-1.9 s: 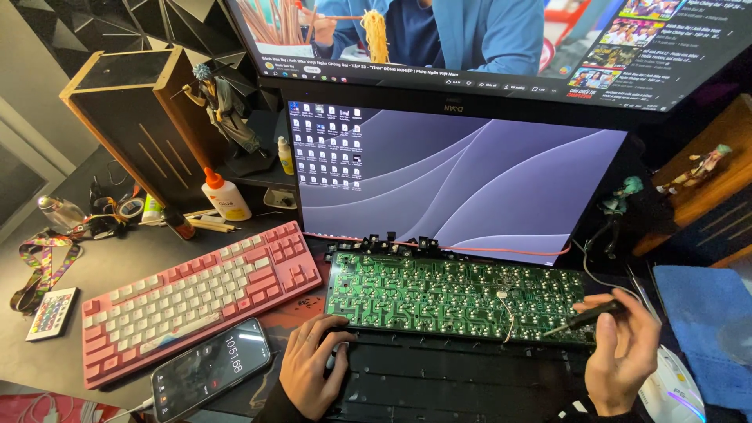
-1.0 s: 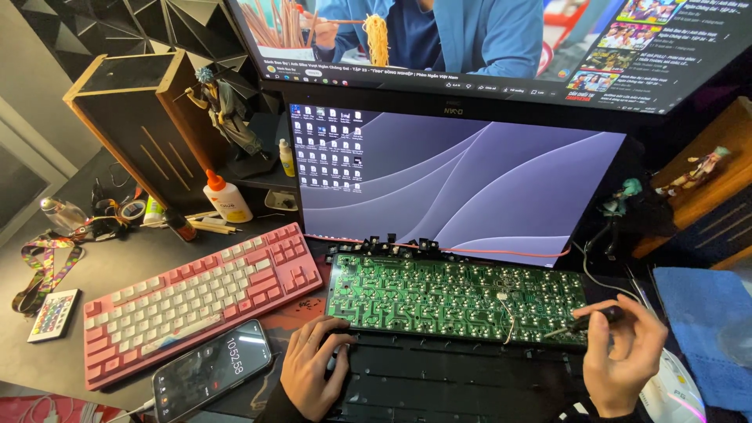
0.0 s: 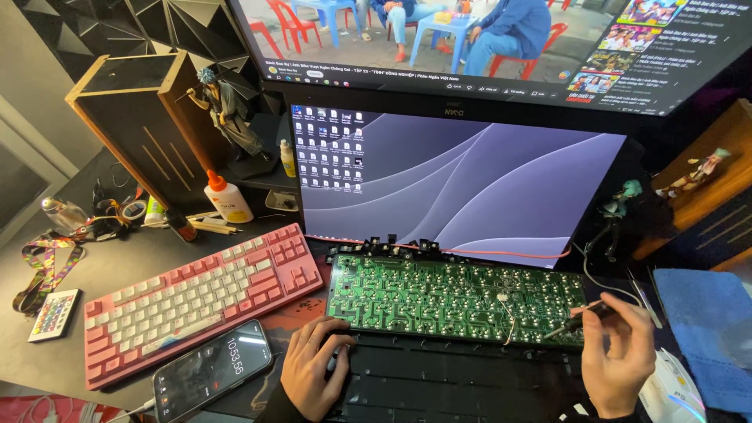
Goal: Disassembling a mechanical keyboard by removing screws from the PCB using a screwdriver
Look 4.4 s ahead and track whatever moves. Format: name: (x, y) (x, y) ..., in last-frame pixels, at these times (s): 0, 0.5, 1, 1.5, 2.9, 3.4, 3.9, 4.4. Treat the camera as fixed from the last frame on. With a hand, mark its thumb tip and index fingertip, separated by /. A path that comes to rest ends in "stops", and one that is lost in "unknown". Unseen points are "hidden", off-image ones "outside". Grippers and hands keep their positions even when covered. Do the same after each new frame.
right hand: (590, 313)/(608, 300) (593, 314)/(609, 298) (597, 313)/(619, 296) (596, 311)/(610, 298) (598, 312)/(609, 297) (602, 314)/(614, 294) (602, 315)/(609, 298) (608, 322)/(619, 307)

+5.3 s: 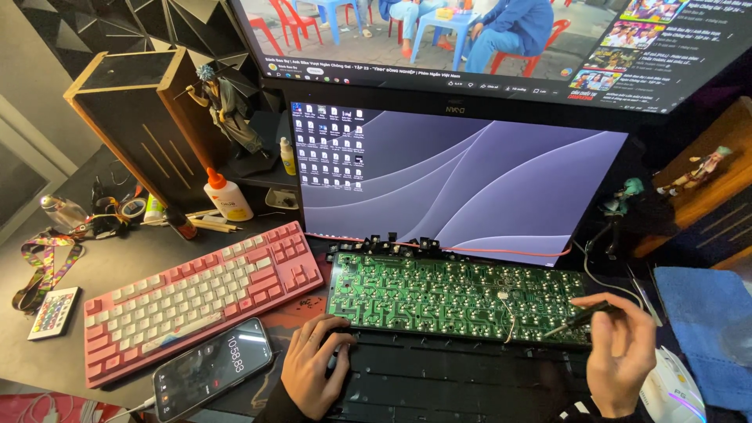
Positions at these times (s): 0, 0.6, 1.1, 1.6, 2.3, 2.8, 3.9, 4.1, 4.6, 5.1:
right hand: (603, 314)/(609, 299) (598, 313)/(612, 303) (603, 315)/(610, 303) (604, 314)/(608, 297) (598, 310)/(610, 299) (600, 310)/(615, 293) (597, 312)/(608, 296) (594, 309)/(618, 297) (584, 312)/(605, 300) (591, 311)/(622, 300)

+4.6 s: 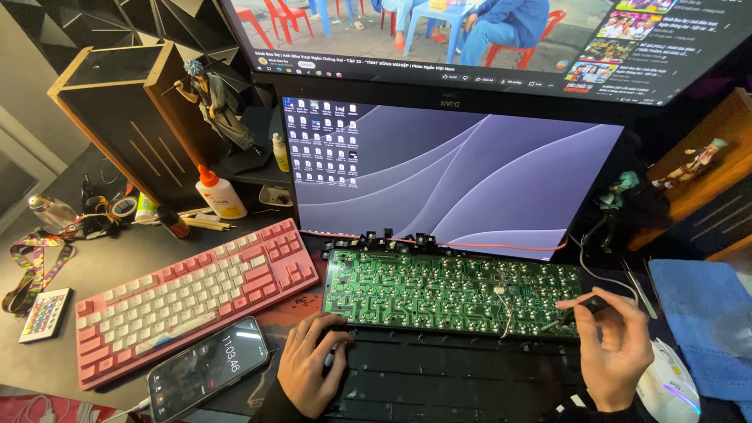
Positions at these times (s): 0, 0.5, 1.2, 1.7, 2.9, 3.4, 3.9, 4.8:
black-handled screwdriver: (573, 315) (580, 317) (581, 317) (574, 310) (402, 303) hidden hidden (405, 294)
left hand: (343, 344)/(348, 341) (343, 344)/(348, 342) (343, 343)/(349, 340) (343, 343)/(347, 339) (326, 338)/(333, 329) stops
right hand: (581, 307)/(602, 294) (587, 306)/(619, 294) (584, 303)/(629, 295) (581, 303)/(611, 281) (393, 314)/(400, 290) (383, 302)/(399, 294) (385, 289)/(402, 292) (387, 314)/(394, 315)

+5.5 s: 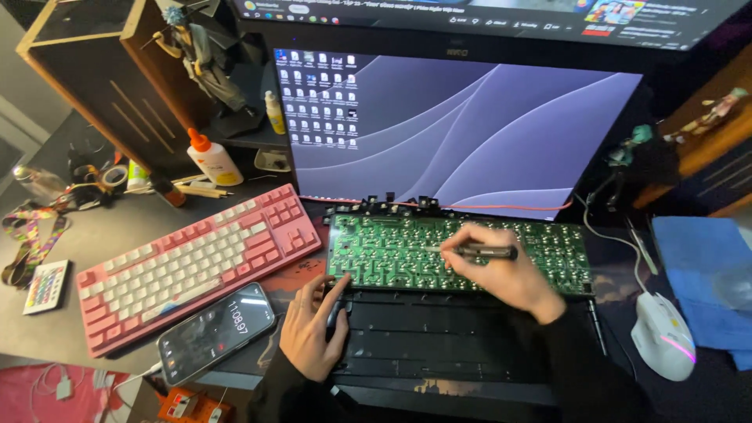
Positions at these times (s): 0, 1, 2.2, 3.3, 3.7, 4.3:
black-handled screwdriver: (472, 250) (480, 290) (474, 291) (465, 295) (463, 304) (484, 284)
right hand: (446, 263)/(443, 256) (454, 278)/(457, 295) (446, 279)/(451, 290) (442, 295)/(433, 274) (441, 298)/(441, 287) (451, 287)/(462, 279)

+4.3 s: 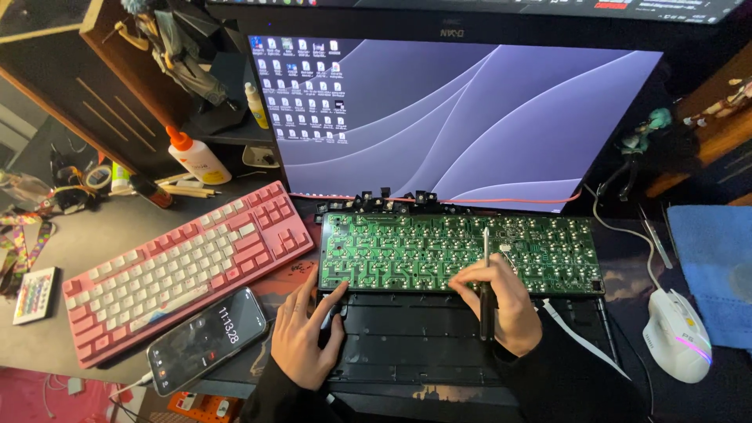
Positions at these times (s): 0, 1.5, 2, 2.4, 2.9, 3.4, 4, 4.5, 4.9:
black-handled screwdriver: (486, 286) (487, 315) (485, 313) (484, 312) (482, 310) (480, 311) (475, 309) (480, 304) (486, 309)
left hand: (336, 316)/(345, 283) (400, 351)/(395, 300) (405, 349)/(395, 293) stops
right hand: (451, 288)/(463, 281) (460, 302)/(463, 305) (458, 303)/(459, 306) (458, 302)/(461, 308) (456, 302)/(461, 309) (454, 300)/(456, 303) (448, 295)/(453, 298) (452, 293)/(440, 271) (460, 294)/(452, 294)

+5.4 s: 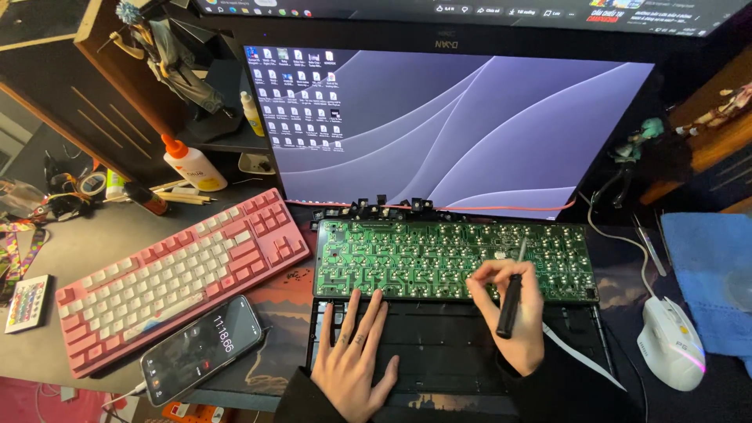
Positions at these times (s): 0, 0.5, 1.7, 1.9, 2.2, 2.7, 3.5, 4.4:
black-handled screwdriver: (513, 288) (514, 309) (517, 289) (515, 290) (514, 292) (513, 293) (537, 278) (525, 300)
right hand: (471, 285)/(497, 284) (493, 288)/(498, 316) (495, 275)/(489, 270) (496, 273)/(489, 270) (493, 274)/(486, 273) (492, 277)/(486, 277) (515, 263)/(514, 265) (495, 288)/(487, 280)

